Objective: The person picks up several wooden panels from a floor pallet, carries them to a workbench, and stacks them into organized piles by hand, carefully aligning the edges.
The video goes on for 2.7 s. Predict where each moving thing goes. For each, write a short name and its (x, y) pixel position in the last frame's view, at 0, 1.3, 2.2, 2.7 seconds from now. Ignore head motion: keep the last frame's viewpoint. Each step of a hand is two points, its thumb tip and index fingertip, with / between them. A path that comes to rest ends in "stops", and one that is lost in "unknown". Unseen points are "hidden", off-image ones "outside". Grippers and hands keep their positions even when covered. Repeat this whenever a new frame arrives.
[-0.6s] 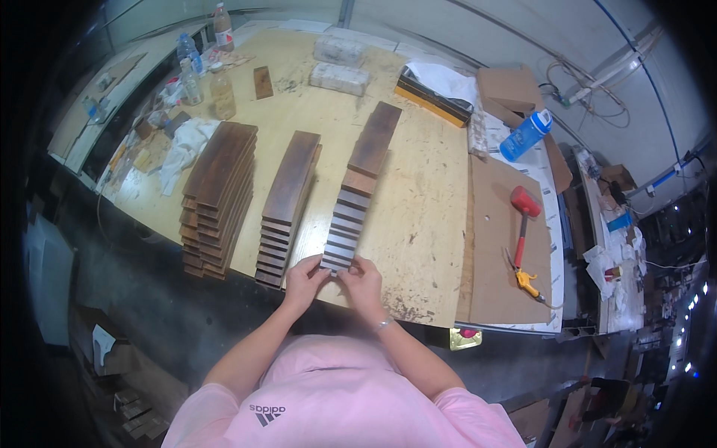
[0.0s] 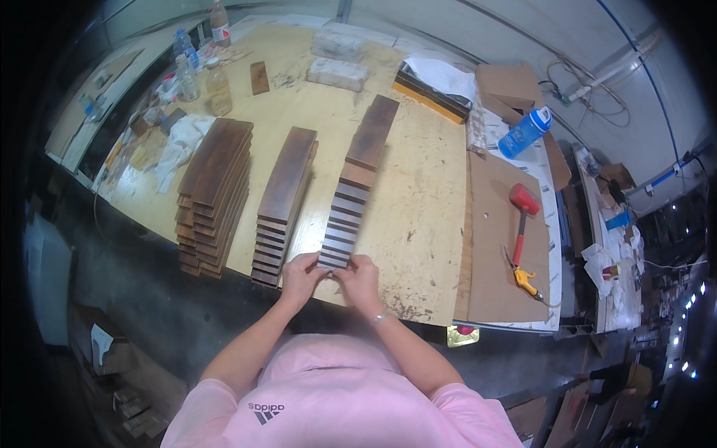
left hand: (323, 271)/(322, 253) (329, 241)/(322, 217) (260, 346)/(254, 334) (225, 389)/(228, 387)
right hand: (338, 271)/(344, 261) (352, 237)/(361, 221) (315, 324)/(311, 322) (280, 317)/(285, 319)

